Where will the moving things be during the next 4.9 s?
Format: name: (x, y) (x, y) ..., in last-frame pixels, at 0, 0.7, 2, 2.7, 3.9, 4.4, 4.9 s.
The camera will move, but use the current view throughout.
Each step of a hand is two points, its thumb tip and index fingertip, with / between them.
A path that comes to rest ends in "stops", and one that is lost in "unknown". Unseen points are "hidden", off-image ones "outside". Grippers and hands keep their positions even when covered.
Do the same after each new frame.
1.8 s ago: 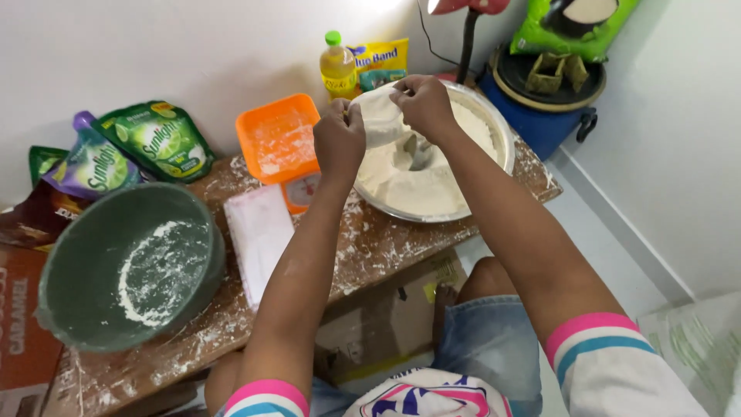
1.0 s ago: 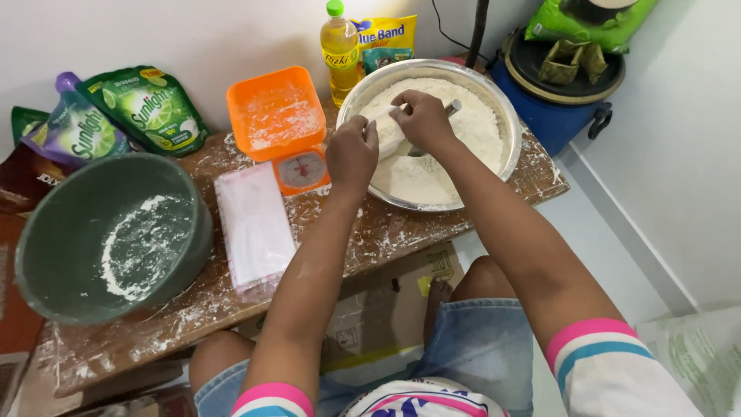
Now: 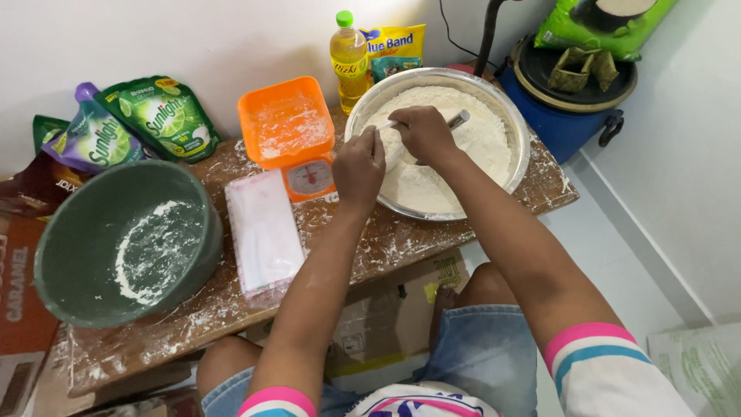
metal flour scoop: (441, 137) (441, 137) (437, 141) (447, 138) (469, 111) (436, 129) (403, 123)
left hand: (374, 134)/(375, 130) (382, 136)/(379, 132) (378, 154)/(367, 141) (377, 145)/(369, 141) (379, 150)/(372, 132) (386, 157)/(380, 139) (384, 156)/(377, 138)
right hand: (394, 124)/(387, 117) (403, 125)/(396, 120) (453, 137)/(450, 135) (467, 136)/(466, 127) (492, 112)/(493, 102) (460, 127)/(461, 116) (427, 94)/(426, 109)

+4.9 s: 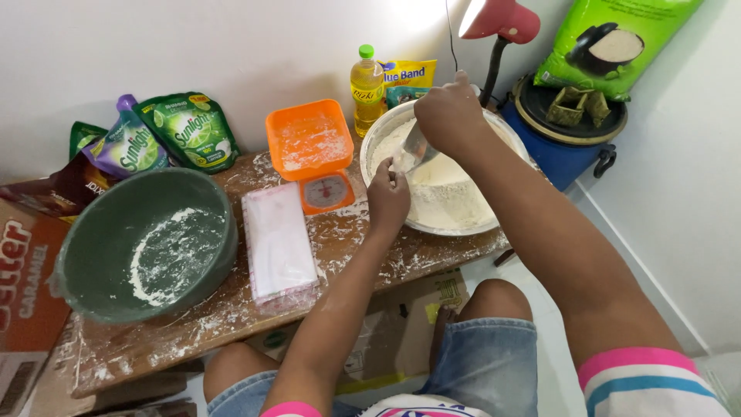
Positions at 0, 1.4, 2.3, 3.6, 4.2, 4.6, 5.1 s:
small clear plastic bag of flour: (401, 162) (404, 157) (392, 127) (288, 110) (300, 122) (309, 135) (309, 144)
metal flour scoop: (421, 142) (435, 160) stops
left hand: (399, 173)/(392, 157) (389, 171)/(383, 157) (379, 119)/(369, 105) (264, 98)/(258, 79) (278, 119)/(274, 103) (293, 133)/(283, 124) (291, 160)/(287, 146)
right hand: (440, 120)/(438, 133) (434, 143)/(426, 138) (413, 101)/(413, 102) (314, 89)/(313, 91) (323, 108)/(327, 107) (328, 126)/(333, 123) (331, 143)/(336, 139)

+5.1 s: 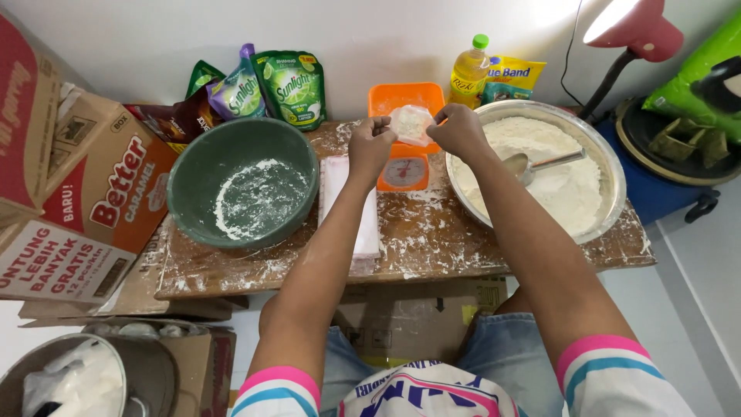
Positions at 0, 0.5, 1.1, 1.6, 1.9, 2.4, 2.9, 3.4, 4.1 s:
small clear plastic bag of flour: (411, 124) (409, 124) (406, 124) (407, 124) (407, 123) (407, 122) (409, 122) (411, 108) (481, 88)
left hand: (394, 136)/(391, 122) (392, 138)/(390, 128) (387, 137)/(386, 130) (389, 134)/(384, 132) (390, 131)/(385, 131) (389, 132)/(384, 131) (393, 128)/(387, 126) (391, 99)/(393, 97) (461, 61)/(466, 69)
right hand: (431, 127)/(435, 124) (430, 124)/(435, 124) (428, 127)/(433, 130) (427, 129)/(435, 133) (430, 127)/(435, 133) (430, 126)/(436, 133) (428, 121)/(434, 122) (430, 92)/(432, 91) (512, 61)/(506, 69)

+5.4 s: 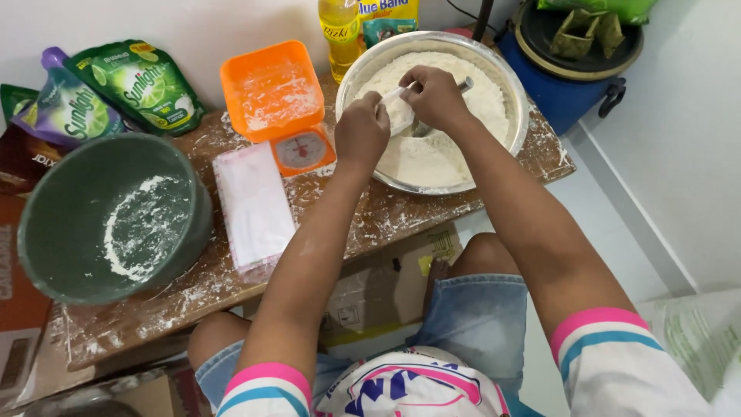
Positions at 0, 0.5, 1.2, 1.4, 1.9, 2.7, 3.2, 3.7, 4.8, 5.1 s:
small clear plastic bag of flour: (397, 111) (397, 113) (392, 114) (385, 104) (398, 111) (392, 114) (391, 113) (378, 101) stops
metal flour scoop: (435, 114) (435, 114) (435, 114) (435, 114) (435, 114) (443, 105) (443, 103) (468, 82) (399, 66) (444, 48)
left hand: (380, 107)/(382, 106) (378, 98)/(379, 102) (377, 96)/(378, 98) (366, 89)/(366, 81) (381, 106)/(368, 97) (384, 124)/(382, 134) (379, 125)/(376, 131) (370, 118)/(362, 115) (372, 121)/(362, 107) (369, 120)/(359, 108)
right hand: (404, 90)/(401, 91) (404, 104)/(410, 111) (404, 97)/(416, 111) (393, 87)/(396, 91) (433, 89)/(420, 78) (471, 100)/(469, 91) (475, 98)/(471, 87) (504, 90)/(505, 75) (438, 41)/(441, 43) (506, 30)/(492, 40)

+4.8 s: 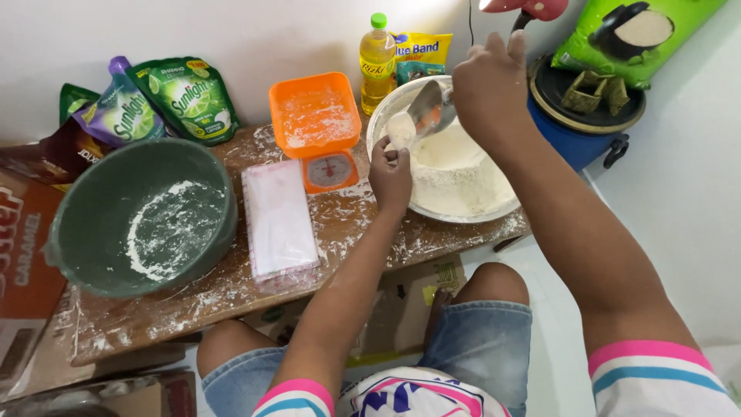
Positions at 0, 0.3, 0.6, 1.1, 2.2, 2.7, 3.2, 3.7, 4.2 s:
small clear plastic bag of flour: (399, 131) (404, 131) (397, 128) (399, 128) (398, 64) (318, 73) (311, 89) (318, 107) (319, 122)
metal flour scoop: (435, 105) (476, 95) (454, 137) (450, 144) stops
left hand: (402, 151)/(393, 138) (399, 150)/(389, 138) (393, 150)/(382, 139) (389, 141)/(386, 138) (368, 34)/(374, 34) (276, 34)/(283, 36) (279, 69)/(281, 66) (292, 104)/(289, 102) (294, 143)/(290, 136)
right hand: (469, 88)/(472, 90) (531, 85)/(517, 92) (480, 116)/(480, 118) (411, 116)/(417, 104) (428, 39)/(434, 41) (343, 45)/(345, 44) (329, 69)/(334, 68) (337, 95)/(341, 91) (347, 122)/(350, 118)

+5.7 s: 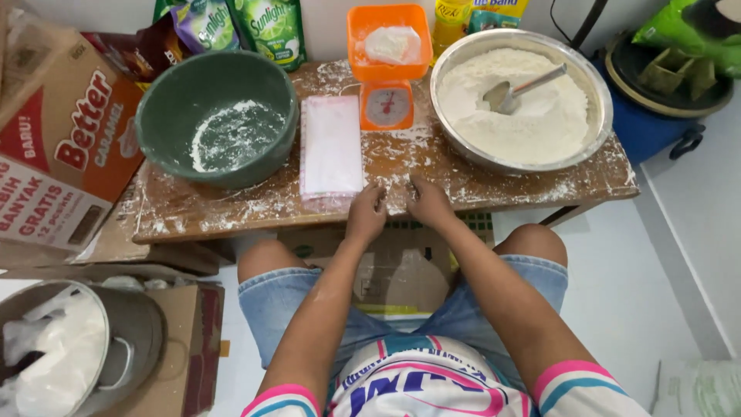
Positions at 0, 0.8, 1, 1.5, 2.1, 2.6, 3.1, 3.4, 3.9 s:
left hand: (381, 203)/(385, 192) (386, 210)/(390, 199) (386, 211)/(391, 199) (384, 211)/(392, 202) (386, 210)/(392, 201) (386, 211)/(391, 201) (386, 210)/(392, 202) (386, 210)/(392, 203) (390, 187)/(389, 171)
right hand: (408, 200)/(409, 180) (415, 208)/(415, 185) (413, 208)/(413, 187) (415, 208)/(413, 186) (416, 207)/(414, 186) (417, 208)/(413, 186) (416, 208)/(414, 187) (416, 208)/(414, 186) (411, 174)/(414, 155)

